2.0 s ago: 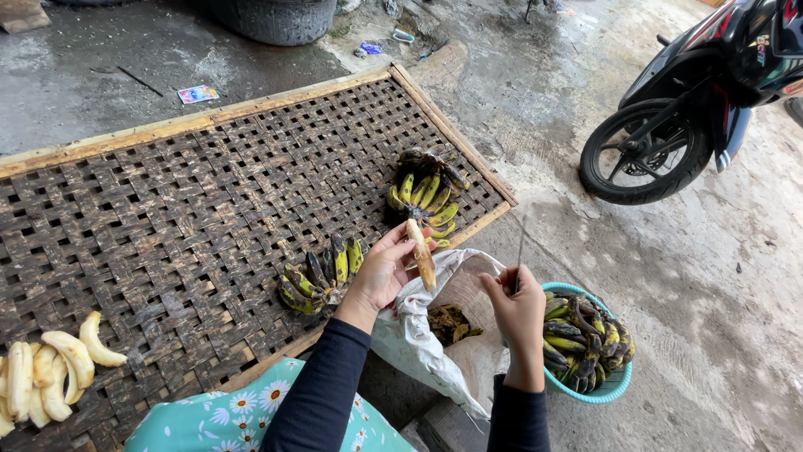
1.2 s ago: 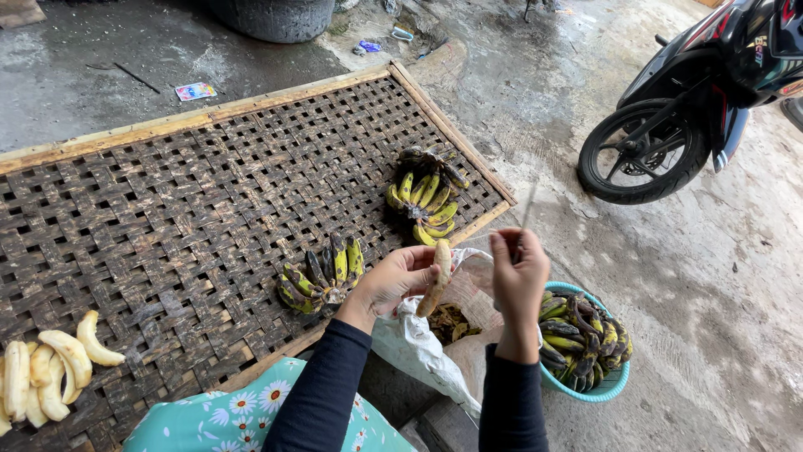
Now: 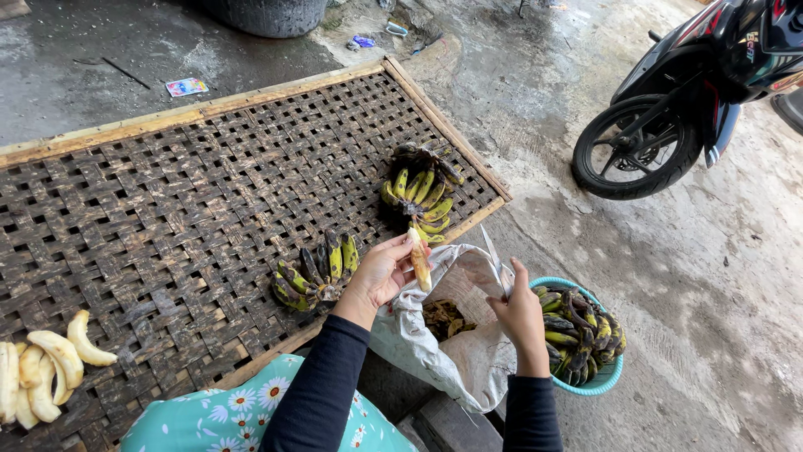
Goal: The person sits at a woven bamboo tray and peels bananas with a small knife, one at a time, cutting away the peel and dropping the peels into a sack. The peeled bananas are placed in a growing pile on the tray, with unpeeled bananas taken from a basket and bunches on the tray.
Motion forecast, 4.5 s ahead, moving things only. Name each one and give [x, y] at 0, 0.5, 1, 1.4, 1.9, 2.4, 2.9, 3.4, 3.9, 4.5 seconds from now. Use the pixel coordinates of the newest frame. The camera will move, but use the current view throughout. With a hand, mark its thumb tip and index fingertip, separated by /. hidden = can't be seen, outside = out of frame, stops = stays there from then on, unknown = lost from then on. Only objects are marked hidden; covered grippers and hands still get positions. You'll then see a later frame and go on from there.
kitchen knife: [499, 270] [432, 295] [500, 277] [484, 331] [384, 294] [382, 291] [386, 280] [379, 263] [364, 206] [399, 285]
banana: [419, 259] [429, 261] [420, 269] [382, 247] [372, 248] [371, 249] [374, 251] [373, 251] [305, 237] [44, 360]
left hand: [409, 240]/[423, 236] [423, 247]/[442, 244] [413, 243]/[433, 236] [367, 218]/[380, 202] [353, 215]/[370, 211] [351, 214]/[368, 213] [358, 218]/[372, 218] [360, 226]/[371, 218] [322, 213]/[322, 203] [235, 271]/[209, 254]
right hand: [486, 300]/[515, 256] [442, 313]/[443, 266] [500, 276]/[491, 251] [477, 308]/[489, 279] [392, 315]/[390, 278] [392, 311]/[389, 275] [389, 290]/[387, 256] [381, 267]/[376, 233] [362, 240]/[366, 194] [391, 289]/[403, 268]

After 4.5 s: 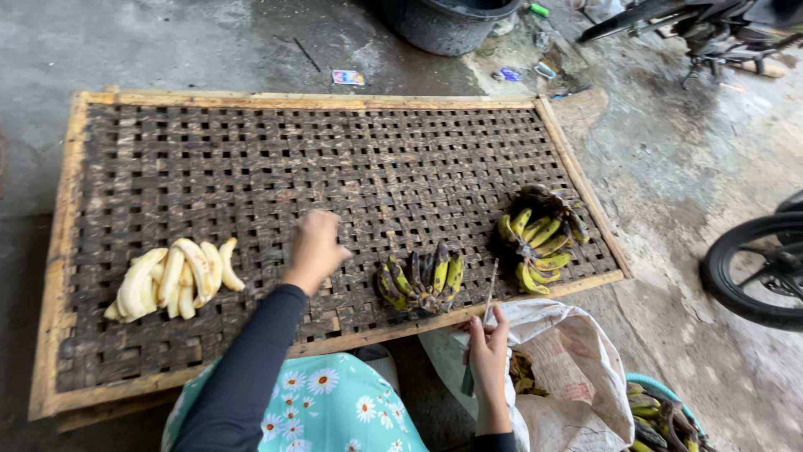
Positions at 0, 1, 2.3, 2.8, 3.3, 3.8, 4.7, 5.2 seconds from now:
kitchen knife: [484, 320] [503, 377] [566, 366] [572, 374] [549, 381] [536, 358] [560, 362] [590, 321]
banana: [454, 274] [428, 260] [552, 325] [558, 343] [501, 292] [540, 318] [520, 305] [545, 311]
left hand: [346, 249]/[331, 227] [445, 259]/[434, 253] [542, 347]/[564, 339] [544, 351]/[558, 331] [490, 277]/[498, 266] [519, 296]/[538, 312] [514, 291]/[525, 284] [529, 305]/[542, 297]
right hand: [476, 321]/[492, 305] [491, 374]/[503, 356] [576, 363]/[559, 350] [598, 368]/[559, 379] [559, 366]/[552, 372] [537, 381]/[550, 334] [563, 348]/[562, 335] [561, 313]/[560, 312]

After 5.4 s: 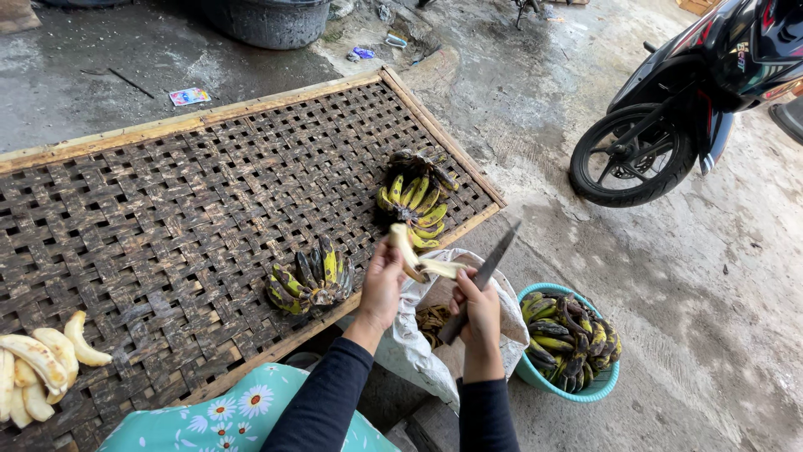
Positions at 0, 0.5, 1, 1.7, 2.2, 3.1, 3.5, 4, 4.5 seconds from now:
kitchen knife: [481, 281] [468, 269] [456, 254] [476, 280] [495, 287] [401, 322] [379, 307] stops
banana: [405, 251] [406, 259] [422, 260] [407, 260] [411, 242] [371, 266] [360, 259] stops
left hand: [398, 250]/[405, 234] [421, 260]/[416, 257] [429, 268]/[430, 248] [390, 249]/[400, 247] [415, 253]/[392, 224] [345, 236]/[367, 230] [340, 220]/[366, 217] [338, 219]/[362, 219] [334, 220]/[357, 221]
right hand: [462, 274]/[462, 270] [443, 276]/[448, 258] [436, 261]/[435, 260] [459, 270]/[459, 268] [469, 286]/[477, 271] [401, 315]/[408, 279] [386, 328]/[385, 290] stops

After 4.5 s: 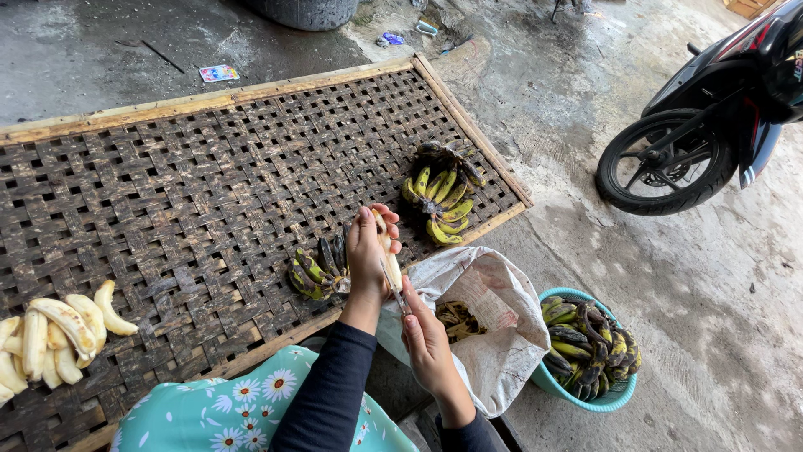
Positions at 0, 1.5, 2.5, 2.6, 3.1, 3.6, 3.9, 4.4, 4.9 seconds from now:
kitchen knife: [399, 298] [393, 246] [426, 311] [427, 314] [432, 347] [422, 332] [460, 301] [480, 298] [488, 315]
banana: [388, 251] [366, 243] outside stops
banana: [351, 251] [351, 251] [351, 251] [351, 249] [349, 240] [346, 232] [425, 244] [450, 269] [442, 256]
left hand: [361, 208]/[385, 212] [376, 211]/[381, 206] [331, 229]/[310, 237] [358, 232]/[337, 229] [361, 243]/[346, 218] [367, 214]/[359, 214] [424, 257]/[430, 238] [454, 294]/[468, 277] [433, 261]/[440, 247]
right hand: [406, 318]/[406, 281] [393, 263]/[398, 222] [420, 311]/[429, 291] [419, 317]/[430, 295] [417, 350]/[431, 326] [415, 335]/[427, 311] [462, 306]/[473, 273] [477, 303]/[486, 283] [502, 301]/[481, 312]

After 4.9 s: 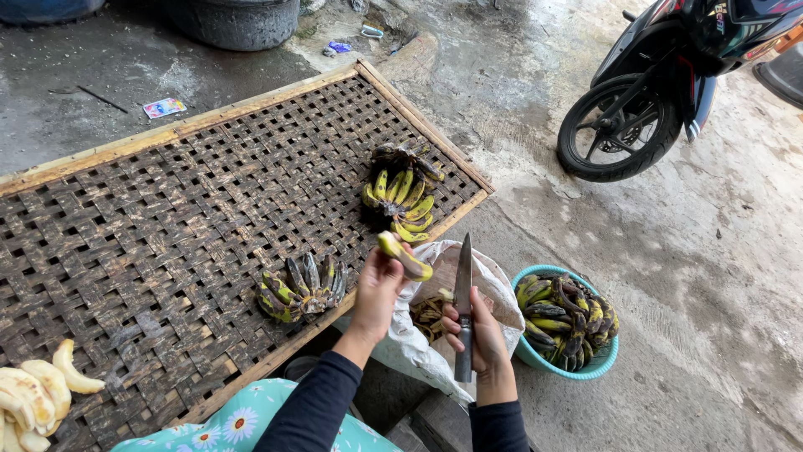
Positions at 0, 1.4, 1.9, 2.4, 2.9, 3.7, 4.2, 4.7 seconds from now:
kitchen knife: [463, 305] [468, 298] [409, 280] [463, 289] [414, 266] [219, 240] [211, 247] [200, 215]
banana: [404, 256] [402, 274] [400, 276] [399, 272] [366, 242] [122, 275] [152, 276] [167, 251]
small yellow peel piece: hidden hidden hidden hidden hidden [160, 261] [213, 297] [213, 297]
left hand: [399, 263]/[404, 247] [395, 254]/[415, 259] [392, 261]/[409, 265] [392, 250]/[411, 257] [367, 234]/[374, 235] [100, 260]/[112, 246] [153, 254]/[149, 248] [176, 241]/[172, 233]
right hand: [474, 289]/[457, 304] [473, 287]/[462, 275] [418, 293]/[422, 253] [469, 281]/[456, 269] [415, 262]/[412, 239] [182, 238]/[184, 244] [178, 249]/[188, 258] [183, 233]/[182, 235]

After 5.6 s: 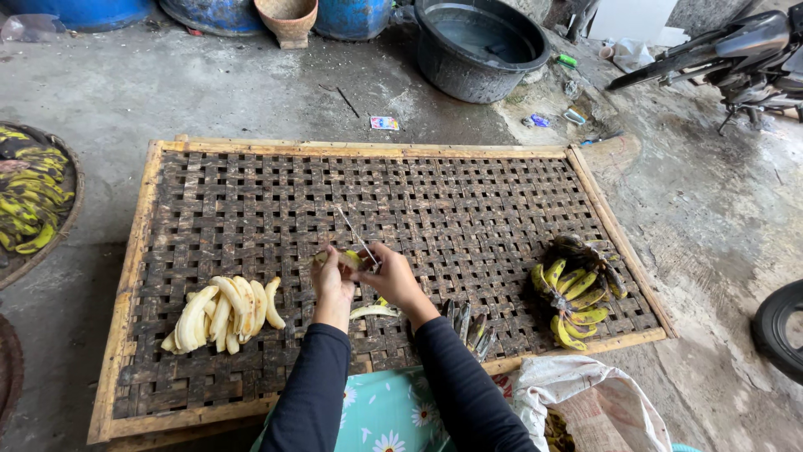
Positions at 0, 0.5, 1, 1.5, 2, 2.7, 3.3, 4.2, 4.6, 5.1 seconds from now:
kitchen knife: [364, 246] [425, 252] [394, 253] [398, 246] [383, 246] [412, 241] [361, 295] [356, 289] [360, 282] [362, 269]
banana: [341, 259] [363, 270] [355, 258] [363, 253] [361, 248] [383, 251] [333, 264] [340, 263] [348, 265] [347, 266]
banana peel strip: hidden [393, 252] [385, 299] [385, 299] [385, 299] [385, 299] hidden hidden hidden hidden
left hand: [325, 233]/[327, 233] [369, 246]/[380, 245] [361, 236]/[355, 226] [362, 234]/[367, 225] [362, 237]/[355, 216] [375, 236]/[381, 239] [306, 234]/[324, 226] [319, 232]/[329, 226] [332, 236]/[342, 229] [341, 232]/[355, 228]
right hand: [352, 274]/[359, 253] [405, 248]/[406, 254] [368, 260]/[375, 265] [374, 257]/[380, 259] [366, 264]/[377, 261] [390, 230]/[391, 242] [376, 310]/[369, 275] [365, 299]/[354, 270] [365, 287]/[358, 259] [363, 278]/[365, 245]

